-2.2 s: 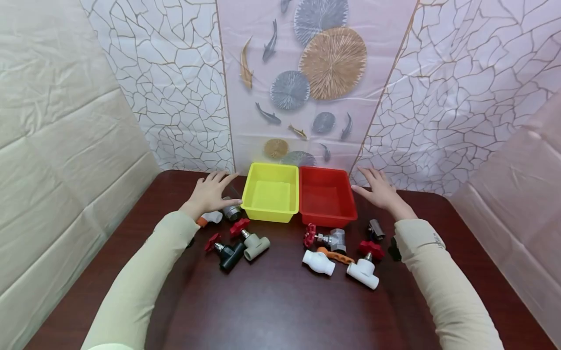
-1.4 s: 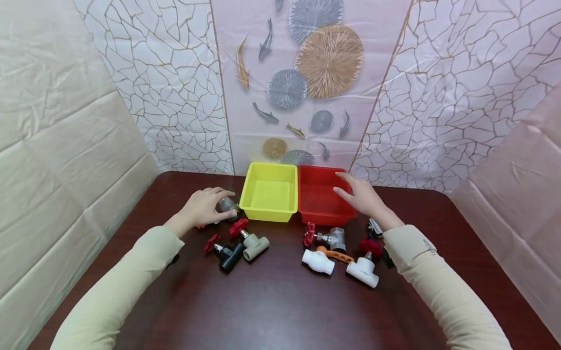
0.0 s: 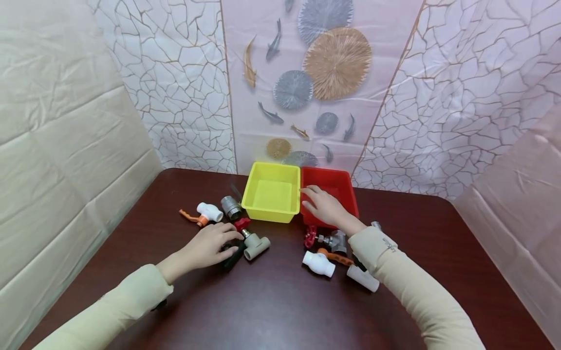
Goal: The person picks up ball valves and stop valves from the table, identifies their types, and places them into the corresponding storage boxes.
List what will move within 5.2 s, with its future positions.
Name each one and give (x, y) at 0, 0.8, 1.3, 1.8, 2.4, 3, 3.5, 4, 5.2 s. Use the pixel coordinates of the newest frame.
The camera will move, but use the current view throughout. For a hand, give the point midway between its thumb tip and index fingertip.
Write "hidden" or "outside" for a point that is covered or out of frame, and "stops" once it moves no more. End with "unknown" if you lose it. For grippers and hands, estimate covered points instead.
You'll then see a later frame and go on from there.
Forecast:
black stop valve with red handwheel: (230, 256) (230, 256) (229, 252) (226, 246) (242, 236) (262, 208) (272, 183) (274, 174) (279, 183)
left hand: (246, 242) (247, 255) (246, 255) (243, 248) (259, 237) (277, 212) (285, 188) (284, 178) (287, 188)

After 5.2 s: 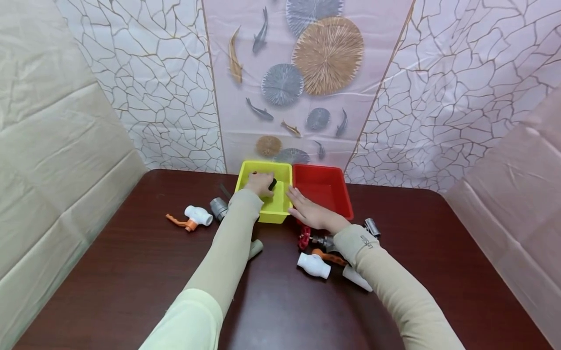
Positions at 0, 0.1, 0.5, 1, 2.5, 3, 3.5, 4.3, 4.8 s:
left hand: (278, 187) (278, 186) (279, 184) (279, 188) (278, 177) (273, 166) (261, 171) (241, 180) (240, 189)

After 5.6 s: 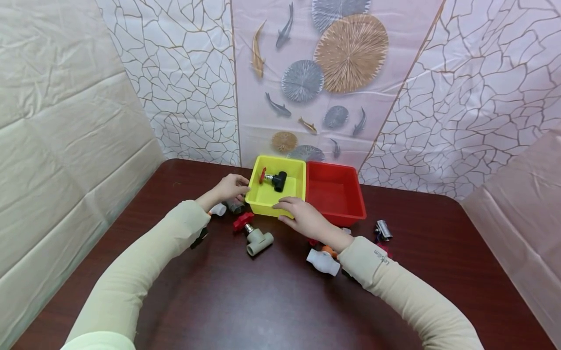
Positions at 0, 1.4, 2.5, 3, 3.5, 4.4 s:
beige stop valve with red handwheel: (254, 236) (253, 235) (250, 236) (254, 233) (260, 228) (280, 191)
right hand: (281, 213) (252, 247) (252, 250) (256, 245) (263, 241) (279, 205)

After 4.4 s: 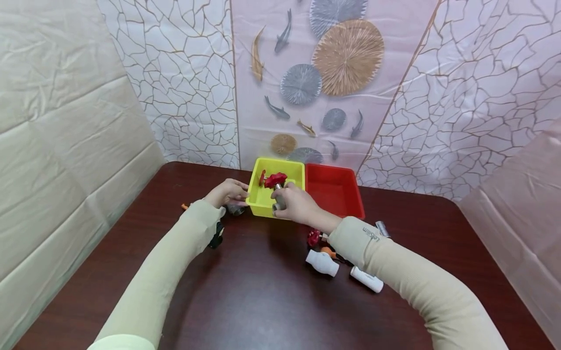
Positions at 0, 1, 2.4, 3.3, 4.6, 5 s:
beige stop valve with red handwheel: (279, 193) (284, 163) (286, 176) (286, 180) (286, 184) (287, 188)
right hand: (279, 206) (281, 172) (283, 184) (281, 188) (282, 185) (284, 183)

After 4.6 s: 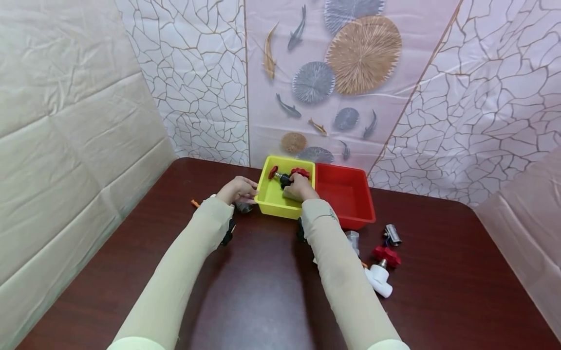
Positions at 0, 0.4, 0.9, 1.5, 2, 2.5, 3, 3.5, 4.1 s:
left hand: (265, 191) (265, 190) (265, 190) (265, 191) (265, 190) (265, 189) (266, 189) (267, 185) (299, 194)
right hand: (292, 184) (293, 182) (292, 186) (292, 190) (299, 189) (312, 192) (346, 195) (373, 205) (403, 213)

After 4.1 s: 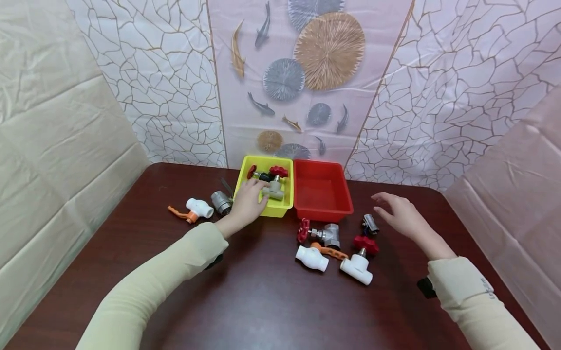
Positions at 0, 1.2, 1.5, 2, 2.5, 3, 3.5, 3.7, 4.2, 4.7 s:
steel stop valve with red handwheel: (322, 234) (325, 235) (325, 235) (324, 235) (322, 235) (321, 235) (319, 233) (314, 232) (288, 225) (264, 216)
left hand: (276, 191) (326, 232) (323, 232) (320, 234) (318, 235) (318, 232) (322, 226) (318, 226) (292, 218) (268, 209)
right hand: (377, 203) (386, 211) (384, 212) (383, 212) (380, 211) (382, 211) (380, 211) (377, 210) (353, 211) (330, 208)

